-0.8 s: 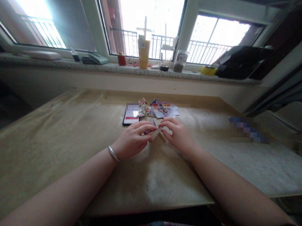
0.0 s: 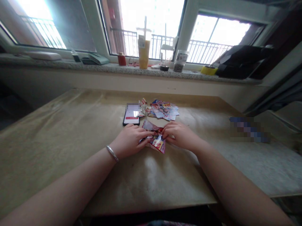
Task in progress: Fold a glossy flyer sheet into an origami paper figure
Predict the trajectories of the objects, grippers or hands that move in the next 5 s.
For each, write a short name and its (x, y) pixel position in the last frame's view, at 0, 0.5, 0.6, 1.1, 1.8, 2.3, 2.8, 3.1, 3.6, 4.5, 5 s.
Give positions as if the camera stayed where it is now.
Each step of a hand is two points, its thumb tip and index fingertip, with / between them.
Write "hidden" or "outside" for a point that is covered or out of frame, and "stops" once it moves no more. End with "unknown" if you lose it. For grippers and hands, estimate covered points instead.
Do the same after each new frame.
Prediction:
left hand: (151, 140)/(155, 135) (151, 146)/(157, 143) (152, 148)/(158, 145) (152, 151)/(161, 149) (155, 153)/(163, 150) (155, 153)/(163, 152) (155, 153)/(162, 151) (155, 153)/(162, 150) (155, 155)/(162, 148) (151, 154)/(162, 140) (151, 152)/(158, 125)
right hand: (166, 137)/(164, 140) (165, 139)/(162, 141) (164, 139)/(162, 141) (166, 140)/(164, 143) (164, 141)/(162, 141) (164, 136)/(162, 137) (162, 134)/(160, 126) (163, 132)/(161, 127) (162, 133)/(161, 123) (164, 129)/(165, 117) (161, 133)/(163, 127)

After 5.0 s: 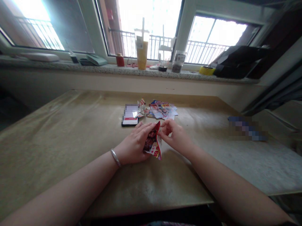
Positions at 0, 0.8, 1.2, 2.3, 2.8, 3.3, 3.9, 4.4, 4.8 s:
colorful folded flyer sheet: (154, 140) (154, 139) (153, 139) (150, 131) (151, 130) (154, 127) (158, 134) stops
left hand: (150, 152)/(156, 125) (152, 149)/(154, 121) (151, 143)/(153, 118) (151, 139)/(149, 115) (150, 139)/(151, 116) (147, 137)/(148, 130) (149, 140)/(154, 138) (151, 145)/(157, 141) (151, 145)/(156, 142)
right hand: (160, 134)/(161, 128) (161, 131)/(158, 133) (161, 133)/(156, 135) (157, 137)/(153, 135) (160, 134)/(156, 131) (164, 130)/(159, 128) (158, 131)/(163, 129) stops

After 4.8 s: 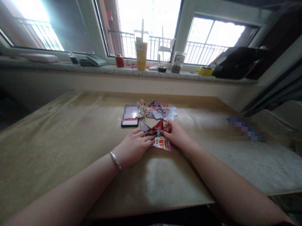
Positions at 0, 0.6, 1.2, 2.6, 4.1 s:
left hand: (150, 145)/(155, 143) (158, 154)/(160, 139) (155, 153)/(160, 140) (154, 152)/(158, 142) (152, 143)/(152, 142)
right hand: (164, 133)/(165, 130) (161, 129)/(164, 130) (162, 132)/(160, 130) (161, 133)/(158, 129) (160, 132)/(159, 134)

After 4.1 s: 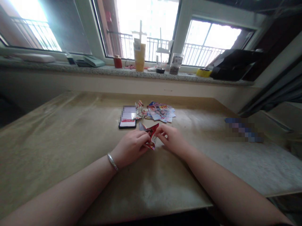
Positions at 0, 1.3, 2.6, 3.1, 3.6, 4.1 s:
left hand: (150, 145)/(150, 144) (148, 145)/(144, 115) (148, 141)/(147, 117) (147, 144)/(149, 134) (148, 148)/(152, 138) (152, 153)/(157, 140)
right hand: (157, 134)/(156, 136) (158, 141)/(150, 139) (154, 138)/(152, 139) (155, 137)/(154, 134) (156, 137)/(156, 126) (158, 135)/(153, 133)

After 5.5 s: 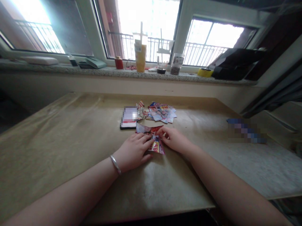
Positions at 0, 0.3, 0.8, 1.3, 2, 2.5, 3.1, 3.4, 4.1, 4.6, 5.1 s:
colorful folded flyer sheet: (154, 137) (153, 137) (154, 139) (154, 139) (152, 143) (152, 141) (152, 139) (148, 133) (146, 132) (146, 135) (148, 135)
left hand: (152, 155)/(156, 141) (152, 155)/(156, 144) (152, 155)/(158, 146) (153, 155)/(159, 153) (152, 151)/(155, 130) (150, 151)/(156, 127) (149, 145)/(154, 124) (148, 140)/(147, 118) (148, 140)/(148, 120) (148, 145)/(148, 119) (148, 143)/(150, 122)
right hand: (161, 136)/(157, 136) (159, 136)/(154, 131) (159, 134)/(156, 128) (159, 132)/(158, 130) (156, 134)/(158, 131) (156, 135)/(158, 136) (156, 134)/(161, 134) (159, 138)/(157, 136) (156, 138)/(153, 138) (155, 139)/(153, 140) (157, 140)/(158, 141)

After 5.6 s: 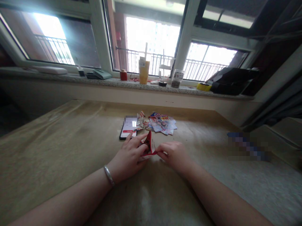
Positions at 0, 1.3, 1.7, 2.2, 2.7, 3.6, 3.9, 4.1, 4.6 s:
left hand: (146, 157)/(149, 150) (149, 169)/(157, 161) (152, 163)/(157, 160) (149, 162)/(154, 148) (148, 161)/(149, 155) (149, 157)/(148, 139) (149, 158)/(148, 139) (149, 154)/(149, 136) (151, 153)/(150, 144)
right hand: (157, 151)/(158, 153) (159, 156)/(159, 157) (159, 156)/(158, 157) (161, 155)/(159, 157) (159, 154)/(157, 155) (158, 151)/(156, 152) (157, 152)/(154, 152) (157, 150)/(155, 150) (154, 154)/(153, 148)

